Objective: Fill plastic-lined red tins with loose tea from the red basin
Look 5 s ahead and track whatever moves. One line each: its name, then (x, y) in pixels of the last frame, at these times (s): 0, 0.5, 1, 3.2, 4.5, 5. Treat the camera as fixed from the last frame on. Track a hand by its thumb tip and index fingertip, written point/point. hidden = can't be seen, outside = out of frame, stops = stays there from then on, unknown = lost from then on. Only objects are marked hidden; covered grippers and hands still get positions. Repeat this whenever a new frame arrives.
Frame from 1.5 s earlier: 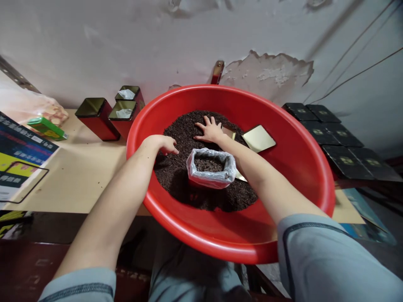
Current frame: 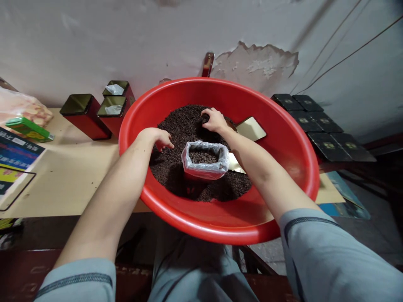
handful of loose dark tea: (206, 118) (224, 104) (197, 152) hidden hidden hidden
left hand: (174, 147)/(170, 139) (173, 147)/(170, 140) (175, 146)/(174, 136) (172, 157)/(173, 155) (220, 155)/(225, 152) (196, 160)/(198, 162)
right hand: (204, 125)/(200, 115) (219, 116)/(213, 104) (198, 158)/(186, 145) (211, 137)/(203, 130) (223, 132)/(220, 134) (212, 161)/(209, 164)

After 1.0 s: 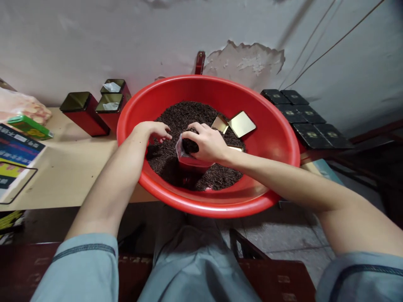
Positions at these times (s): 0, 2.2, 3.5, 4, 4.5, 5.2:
left hand: (171, 139)/(170, 131) (168, 150)/(169, 149) (210, 144)/(215, 142) (190, 150)/(192, 152) (183, 149)/(192, 151) (186, 166)/(192, 148)
right hand: (192, 149)/(181, 138) (202, 129)/(195, 123) (213, 123)/(211, 126) (205, 151)/(201, 155) (207, 149)/(200, 156) (204, 157)/(199, 158)

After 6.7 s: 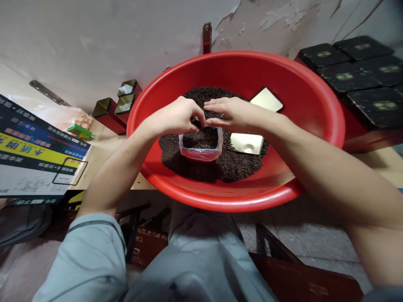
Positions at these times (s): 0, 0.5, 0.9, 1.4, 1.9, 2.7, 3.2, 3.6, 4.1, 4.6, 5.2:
clear plastic liner bag: (201, 143) (201, 140) (200, 137) (198, 135) (201, 128) (193, 135) (199, 135) (205, 129) (200, 143) (204, 136) (208, 140)
left hand: (198, 130)/(202, 128) (196, 121)/(192, 123) (188, 134)/(185, 131) (178, 137)/(181, 130) (164, 132)/(167, 118) (199, 152)/(196, 117) (211, 144)/(212, 127) (208, 138)/(216, 132) (206, 135)/(207, 117) (213, 145)/(211, 131) (209, 143)/(213, 144)
right hand: (205, 125)/(198, 115) (205, 125)/(211, 125) (209, 133)/(214, 122) (211, 136)/(219, 125) (234, 122)/(238, 103) (183, 110)/(189, 120) (179, 92)/(189, 110) (195, 136)/(190, 113) (201, 138)/(200, 135) (203, 133)/(199, 133) (216, 143)/(212, 148)

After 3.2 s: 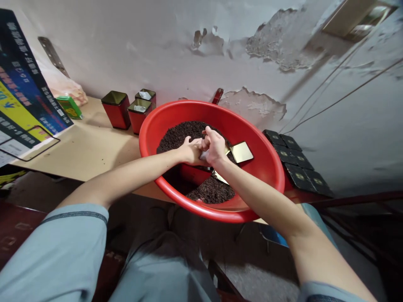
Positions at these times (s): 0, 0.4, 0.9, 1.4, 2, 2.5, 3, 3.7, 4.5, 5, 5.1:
black and gold tin lid: (223, 146) (223, 146) (223, 146) (223, 146) (223, 146) (223, 146) (223, 146) (223, 146) (231, 148) (224, 138) (223, 137)
clear plastic liner bag: (204, 154) (210, 152) (201, 161) (206, 157) (207, 161) (211, 163) (203, 162) (207, 163) stops
left hand: (207, 165)/(210, 153) (207, 160)/(211, 158) (209, 157)/(209, 144) (209, 166)/(208, 155) (205, 164)/(208, 166) (208, 163)/(212, 167) (202, 171)/(211, 155) (203, 170)/(204, 171) (198, 170)/(202, 168) stops
right hand: (208, 120)/(205, 134) (203, 154)/(203, 136) (203, 157)/(204, 155) (206, 154)/(204, 153) (213, 165)/(208, 168) (213, 154)/(214, 158) (214, 164)/(211, 170) (228, 155)/(217, 153) (232, 144)/(236, 143) (231, 140)/(230, 139) (230, 142)/(232, 138)

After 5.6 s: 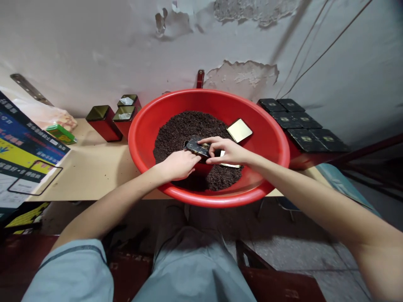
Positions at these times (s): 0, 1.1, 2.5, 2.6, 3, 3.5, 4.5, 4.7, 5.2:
red rectangular tea tin: (201, 164) (195, 164) outside outside (341, 188) (350, 175) hidden hidden (343, 170)
black and gold tin lid: (198, 148) (194, 151) outside outside (362, 177) (366, 168) hidden hidden (351, 163)
red rectangular tea tin: (124, 121) (124, 121) (124, 121) (124, 121) (124, 121) (124, 121) (126, 131) (108, 125) (172, 103)
clear plastic liner bag: (123, 116) (123, 116) (123, 116) (123, 116) (123, 116) (123, 116) (124, 121) (111, 120) (176, 105)
left hand: (193, 167)/(198, 160) (184, 166)/(189, 139) outside outside (352, 185)/(364, 171) (328, 172)/(355, 162) (120, 131)/(123, 127) (106, 133)/(108, 128) (153, 117)/(156, 113)
right hand: (206, 163)/(211, 158) (194, 161)/(192, 141) unknown

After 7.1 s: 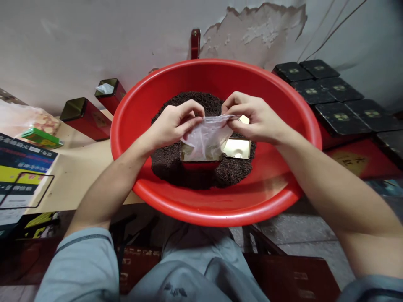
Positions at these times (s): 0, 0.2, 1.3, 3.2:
clear plastic liner bag: (207, 136) (210, 139) (201, 134) (207, 155)
left hand: (201, 124)/(203, 122) (195, 151)/(195, 145) (191, 154)/(186, 153) unknown
right hand: (228, 123)/(220, 127) (230, 133)/(225, 140) (200, 155)/(199, 158) (227, 156)/(219, 149)

